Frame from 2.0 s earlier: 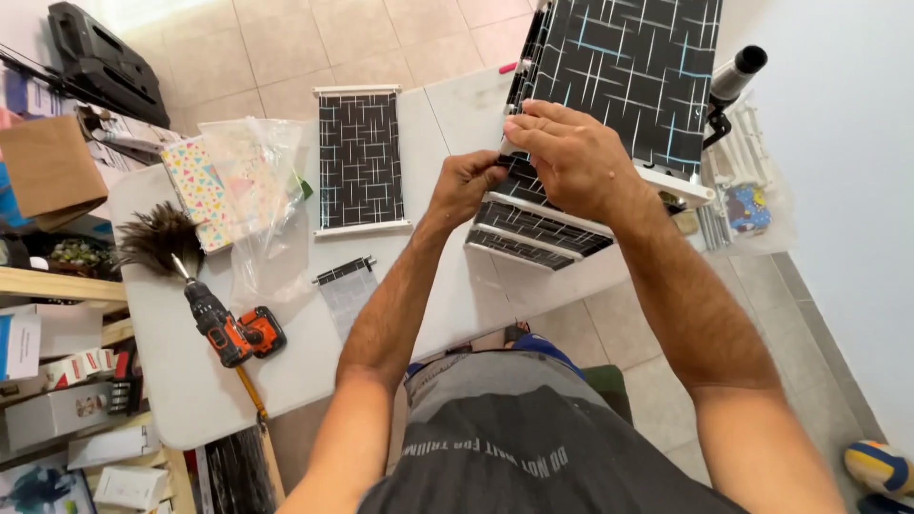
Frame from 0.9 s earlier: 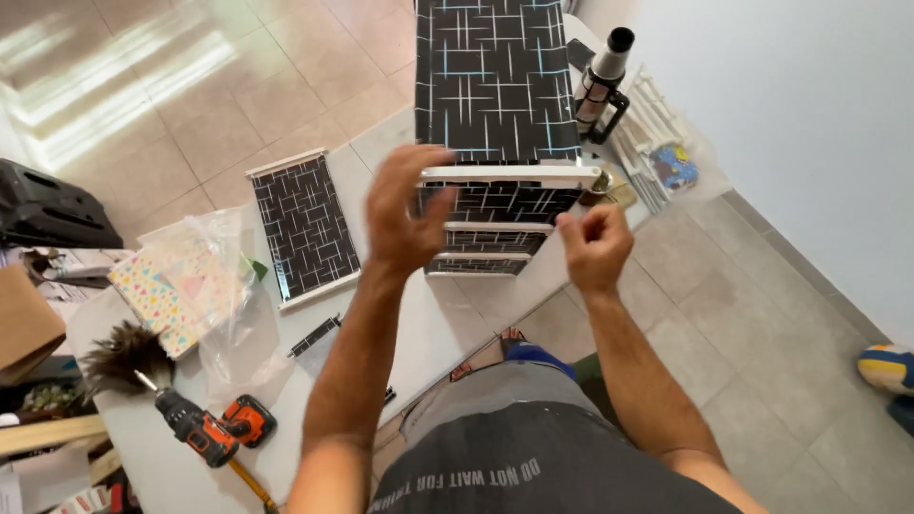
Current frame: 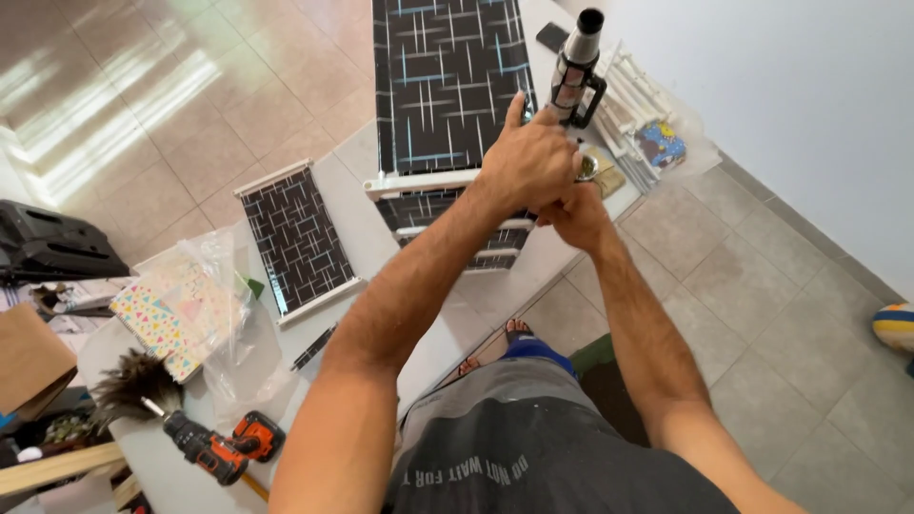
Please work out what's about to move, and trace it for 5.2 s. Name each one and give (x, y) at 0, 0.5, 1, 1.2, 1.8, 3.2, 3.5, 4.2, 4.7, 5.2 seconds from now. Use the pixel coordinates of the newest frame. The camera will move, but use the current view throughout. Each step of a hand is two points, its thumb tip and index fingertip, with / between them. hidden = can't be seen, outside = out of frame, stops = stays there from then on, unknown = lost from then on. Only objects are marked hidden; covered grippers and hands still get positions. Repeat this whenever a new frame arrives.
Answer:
black patterned shoe rack with white frame: (453, 140) (423, 127) (428, 135) (410, 129) (436, 139) (440, 147) (436, 138) (400, 120) (388, 117) (376, 118)
left hand: (585, 155)/(556, 182) (441, 244)/(444, 182) (333, 230)/(312, 166) (294, 212)/(268, 150) (277, 192)/(281, 154) (278, 202)/(295, 159) (292, 202)/(287, 170) (209, 105)/(182, 83) (551, 174)/(522, 191) (525, 172)/(525, 177)
right hand: (539, 196)/(536, 209) (529, 177)/(531, 151) (579, 101)/(577, 121) (560, 149)/(579, 131) (467, 139)/(473, 183) (309, 206)/(339, 240) (321, 226)/(340, 261) (570, 180)/(566, 197) (472, 114)/(469, 65) (445, 149)/(447, 76)

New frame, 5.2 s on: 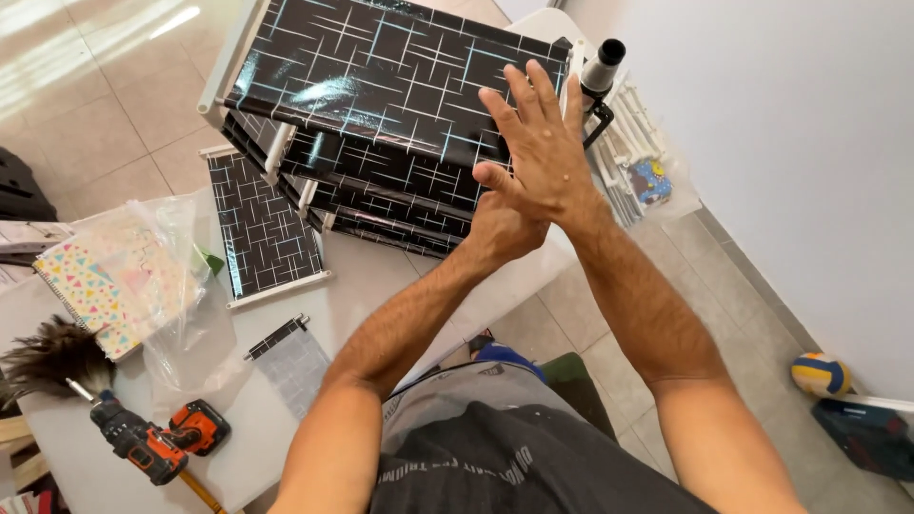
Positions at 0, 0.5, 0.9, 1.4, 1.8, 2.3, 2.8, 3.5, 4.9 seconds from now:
black patterned shoe rack with white frame: (393, 117) (418, 139) (430, 154) (404, 150) (404, 154) (400, 160) (401, 167) (429, 169) (435, 199)
left hand: (539, 200)/(538, 206) (531, 269)/(510, 277) (377, 281)/(340, 243) (592, 176)/(571, 164) (588, 179)/(566, 169) (608, 183)/(608, 164) (336, 274)/(338, 264) (336, 261)/(316, 234) (274, 426)/(262, 422)
right hand: (476, 175)/(482, 91) (624, 84)/(636, 56) (528, 242)/(520, 216) (512, 227)/(494, 220) (511, 229)/(488, 226) (500, 240)/(507, 249) (468, 273)/(483, 268) (485, 293)/(490, 287) (501, 289)/(512, 289)

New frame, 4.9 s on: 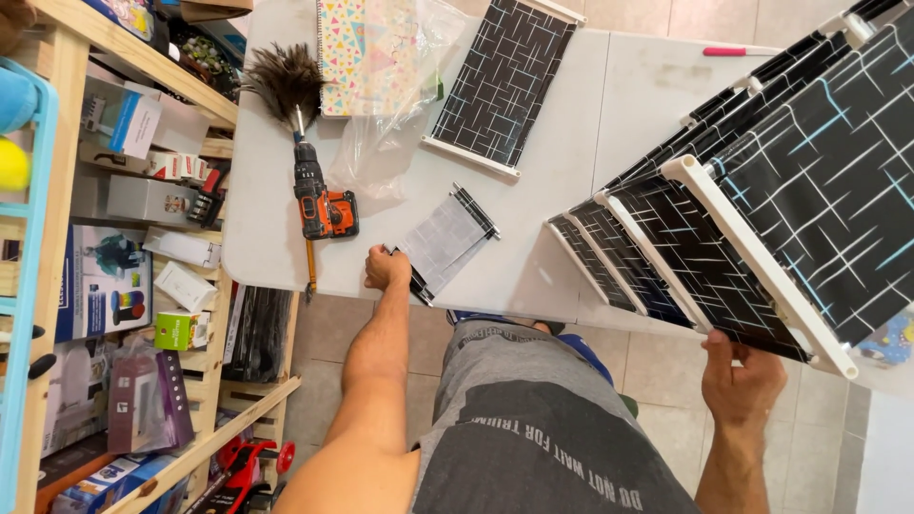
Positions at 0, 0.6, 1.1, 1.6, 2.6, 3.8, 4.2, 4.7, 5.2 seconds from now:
black patterned shoe rack with white frame: (764, 207) (754, 276) stops
small black patterned fabric panel with metal rods: (443, 244) (478, 212) (567, 239) (596, 326) outside (884, 318) (875, 305) (880, 301) (851, 281)
left hand: (395, 259)/(388, 249) (463, 176)/(460, 171) (553, 246)/(541, 241) (501, 268)/(531, 266) (830, 65)/outside (770, 82)/(841, 38) (775, 85)/(837, 43) (778, 96)/(841, 49) (775, 87)/(844, 31)
right hand: (715, 328)/(717, 334) (660, 405)/(665, 386) (576, 269)/(582, 234) (613, 333)/(633, 233) outside outside outside outside (869, 392)/outside

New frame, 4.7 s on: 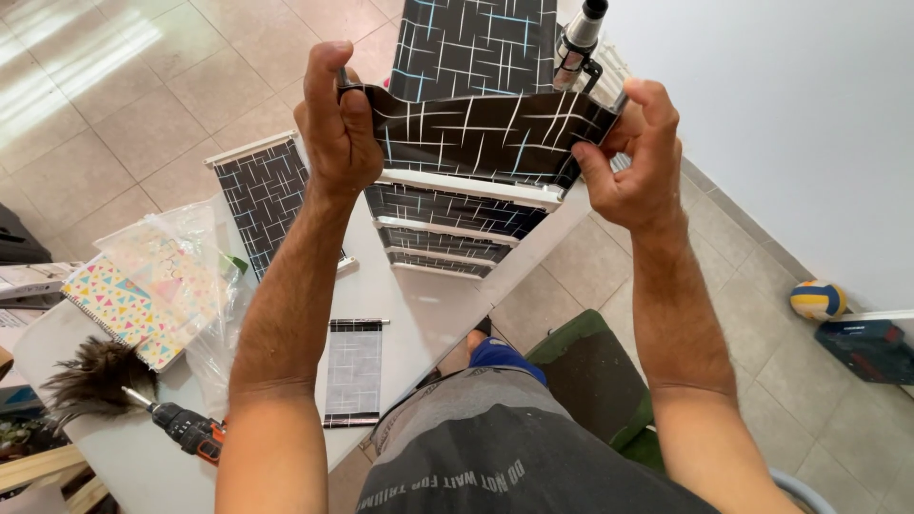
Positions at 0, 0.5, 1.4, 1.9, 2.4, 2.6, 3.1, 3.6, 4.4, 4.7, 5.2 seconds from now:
small black patterned fabric panel with metal rods: (486, 137) (475, 140) (478, 144) (482, 148) (483, 143) (481, 145) (491, 143) (496, 152) (502, 148) (496, 136) (496, 136)
left hand: (352, 93)/(347, 53) (347, 90)/(339, 45) (346, 93)/(337, 50) (353, 96)/(344, 51) (349, 96)/(344, 54) (352, 97)/(346, 54) (339, 36)/(363, 82) (344, 47)/(368, 94) (343, 42)/(364, 89) (297, 207)/(293, 189) (343, 412)/(364, 439)
right hand: (583, 140)/(627, 91) (582, 172)/(620, 148) (624, 88)/(625, 90) (630, 78)/(619, 77) (643, 104)/(620, 130) (649, 111)/(624, 139) (664, 100)/(630, 122) (661, 116)/(634, 128) (669, 112)/(631, 126) (703, 189)/(696, 112) (536, 246)/(547, 216)

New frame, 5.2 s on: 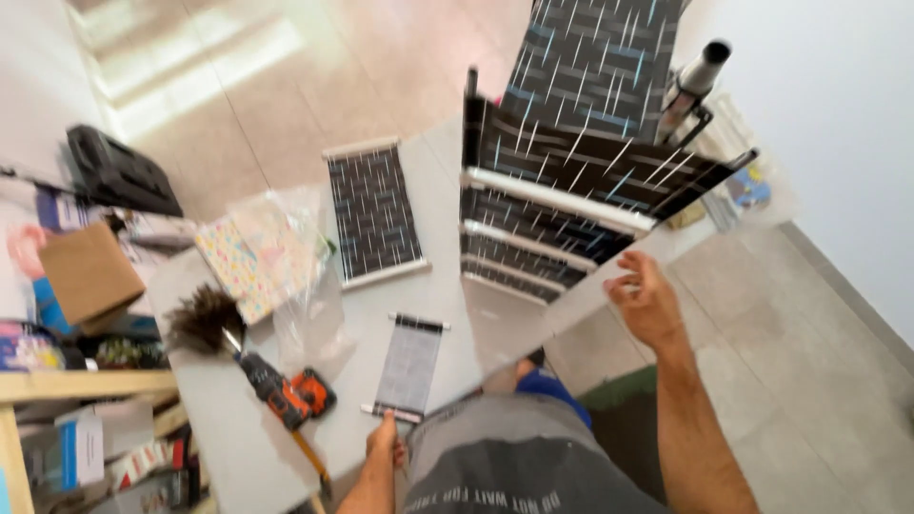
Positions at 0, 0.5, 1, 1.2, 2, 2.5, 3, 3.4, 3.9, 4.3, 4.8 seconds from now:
black patterned shoe rack with white frame: (564, 178) (557, 146) (530, 156) (535, 154) (631, 100) (572, 138) stops
small black patterned fabric panel with metal rods: (586, 168) (520, 181) (401, 217) (382, 244) (442, 7) hidden hidden hidden hidden hidden hidden
small black patterned fabric panel with metal rods: (408, 368) (408, 368) (408, 368) (408, 368) (408, 368) (408, 368) (408, 368) (398, 357) (429, 342) (468, 305) (542, 306)
left hand: (389, 407)/(402, 439) (404, 388)/(388, 404) (458, 337)/(428, 325) (540, 307)/(489, 292) (512, 126)/(491, 90) (455, 320)/(444, 320) (391, 388)/(377, 410) (391, 394)/(387, 401) (466, 341)/(454, 334) (478, 362)/(473, 353) (493, 303)/(495, 285)
right hand: (609, 283)/(625, 256) (547, 295)/(558, 286) (676, 141)/(690, 128) (653, 97)/(671, 76) (672, 238)/(675, 225) (566, 287)/(547, 250) (496, 325)/(489, 292) (513, 362)/(499, 341) (446, 356)/(445, 329) (478, 291)/(468, 269) (564, 256)/(548, 227)

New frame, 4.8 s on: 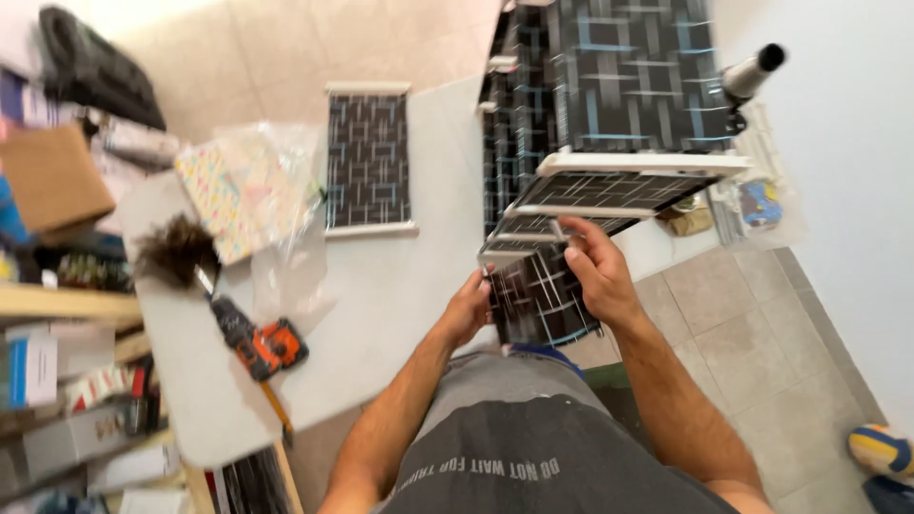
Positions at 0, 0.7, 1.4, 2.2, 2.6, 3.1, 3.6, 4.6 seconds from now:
small black patterned fabric panel with metal rods: (540, 297) (715, 119) (702, 121) (696, 131) (688, 126) (691, 125) (699, 123) (690, 116)
left hand: (487, 283)/(491, 264) (616, 95)/(622, 91) (602, 92)/outside (598, 117)/(632, 65) (591, 118)/(619, 62) (595, 118)/(624, 65) (596, 118)/(622, 60) (595, 112)/(617, 57)
right hand: (573, 251)/(561, 217) outside/(887, 84) outside/(868, 68) outside/(847, 101) outside/(845, 93) outside/(838, 93) (883, 81)/(843, 95) (807, 127)/(882, 48)

